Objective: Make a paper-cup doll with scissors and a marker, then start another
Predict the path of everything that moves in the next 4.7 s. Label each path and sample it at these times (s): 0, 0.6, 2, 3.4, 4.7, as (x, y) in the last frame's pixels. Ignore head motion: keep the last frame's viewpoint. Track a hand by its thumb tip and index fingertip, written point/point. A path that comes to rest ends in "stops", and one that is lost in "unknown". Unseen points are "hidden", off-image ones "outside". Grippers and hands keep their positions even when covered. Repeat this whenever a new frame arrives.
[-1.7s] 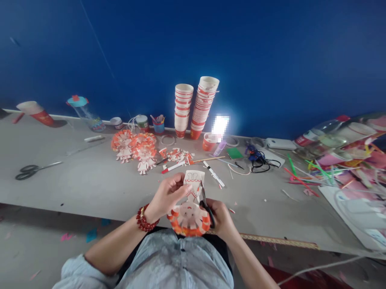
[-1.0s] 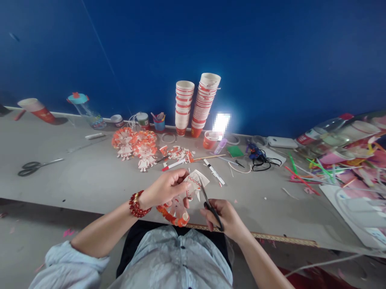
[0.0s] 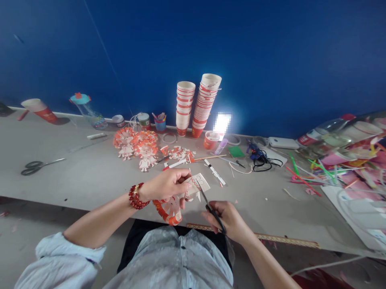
orange and white paper-cup doll: (177, 199) (175, 200) (176, 200) (189, 216) (202, 230)
left hand: (195, 186)/(190, 189) (194, 188)/(190, 190) (193, 190)/(191, 192) (199, 193)/(202, 193) (205, 197)/(211, 196)
right hand: (200, 215)/(213, 223) (198, 217)/(215, 224) (196, 214)/(215, 217) (202, 211)/(201, 221) (211, 211)/(201, 213)

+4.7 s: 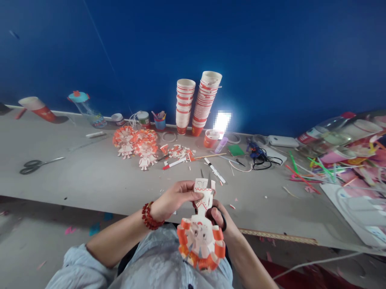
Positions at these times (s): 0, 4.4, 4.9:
orange and white paper-cup doll: (202, 228) (222, 225) (216, 226)
black-handled scissors: (214, 207) (208, 187) (206, 186)
left hand: (205, 195)/(211, 194) (202, 186)/(199, 195) (202, 187)/(199, 195)
right hand: (211, 209)/(201, 211) (199, 207)/(203, 213) (206, 211)/(211, 215)

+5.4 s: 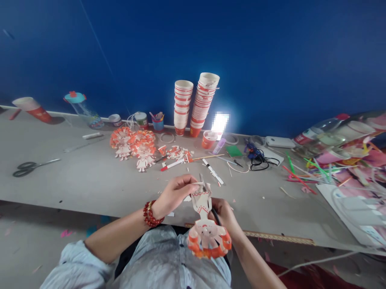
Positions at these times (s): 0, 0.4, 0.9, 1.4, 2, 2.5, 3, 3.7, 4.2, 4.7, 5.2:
orange and white paper-cup doll: (206, 225) (197, 220) (192, 219) (186, 211) (181, 211) (179, 210) (176, 208) (173, 205) (192, 180) (178, 174) (172, 171)
left hand: (199, 185)/(197, 192) (199, 185)/(199, 192) (198, 184)/(197, 191) (199, 189)/(202, 194) (199, 191)/(198, 198) (199, 191)/(201, 196) (199, 190)/(194, 195) (198, 189)/(196, 194) (164, 172)/(165, 171) (187, 185)/(190, 179) (191, 179)/(191, 180)
right hand: (208, 215)/(208, 216) (204, 214)/(204, 215) (202, 209)/(205, 215) (198, 206)/(204, 214) (199, 212)/(209, 216) (199, 211)/(209, 215) (199, 211)/(211, 217) (199, 211)/(213, 217) (205, 199)/(209, 215) (197, 203)/(199, 218) (193, 205)/(194, 212)

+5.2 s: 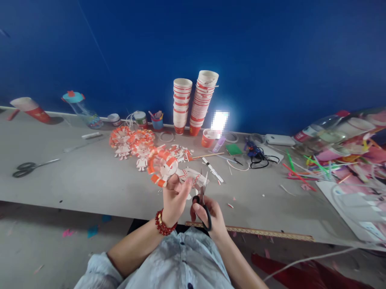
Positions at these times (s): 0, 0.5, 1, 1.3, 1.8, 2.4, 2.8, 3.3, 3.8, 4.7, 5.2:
orange and white paper-cup doll: (172, 169) (173, 169) (173, 169) (173, 169) (178, 165) (183, 161) (188, 160) (190, 159) (189, 160) stops
right hand: (193, 203)/(194, 210) (192, 203)/(194, 210) (193, 200)/(196, 214) (193, 200)/(196, 213) (193, 205)/(202, 215) (196, 208)/(205, 222) (196, 208)/(206, 224) (196, 211)/(206, 228) (195, 211)/(205, 228) (194, 213)/(205, 225) (195, 213)/(205, 223)

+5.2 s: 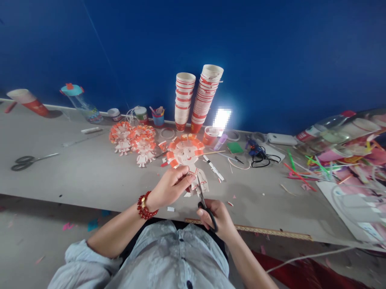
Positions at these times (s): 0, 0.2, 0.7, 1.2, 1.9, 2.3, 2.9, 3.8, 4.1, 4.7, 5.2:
orange and white paper-cup doll: (189, 160) (188, 160) (183, 166) (182, 176) (177, 181) (177, 181) (177, 185) (182, 192) (186, 194) (186, 198) (193, 206)
black-handled scissors: (204, 205) (204, 204) (206, 207) (206, 207) (204, 206) (204, 206) (204, 205) (205, 204) (207, 204) (208, 205) (212, 213)
left hand: (195, 175)/(185, 185) (195, 175)/(183, 184) (193, 178)/(193, 187) (194, 182)/(196, 191) (191, 186)/(194, 194) (191, 186)/(194, 192) (190, 187)/(193, 192) (191, 182)/(194, 178) (195, 182)/(196, 187) (195, 182)/(196, 189) (197, 187)/(200, 192)
right hand: (196, 211)/(205, 221) (195, 212)/(203, 220) (203, 213)/(200, 218) (207, 214)/(200, 218) (203, 211)/(198, 217) (201, 209)/(198, 215) (200, 210)/(199, 217) (200, 211)/(202, 217) (201, 212)/(203, 219) (202, 209)/(204, 216) (206, 215)/(205, 221)

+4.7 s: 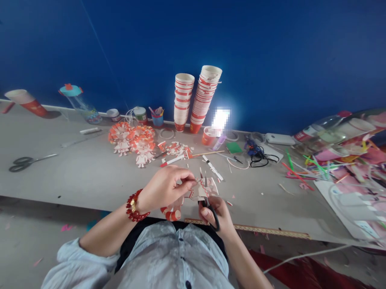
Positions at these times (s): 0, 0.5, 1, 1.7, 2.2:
orange and white paper-cup doll: (186, 197) (193, 205) (201, 214) (202, 219) (202, 218)
black-handled scissors: (207, 205) (211, 212) (215, 214) stops
left hand: (194, 182)/(195, 188) (196, 187)/(200, 192) (200, 190)/(202, 200) (203, 191)/(201, 201) (204, 191)/(202, 201)
right hand: (201, 209)/(204, 216) (205, 215)/(205, 220) (208, 213)/(201, 213) (210, 213)/(202, 206) (209, 210)/(203, 207)

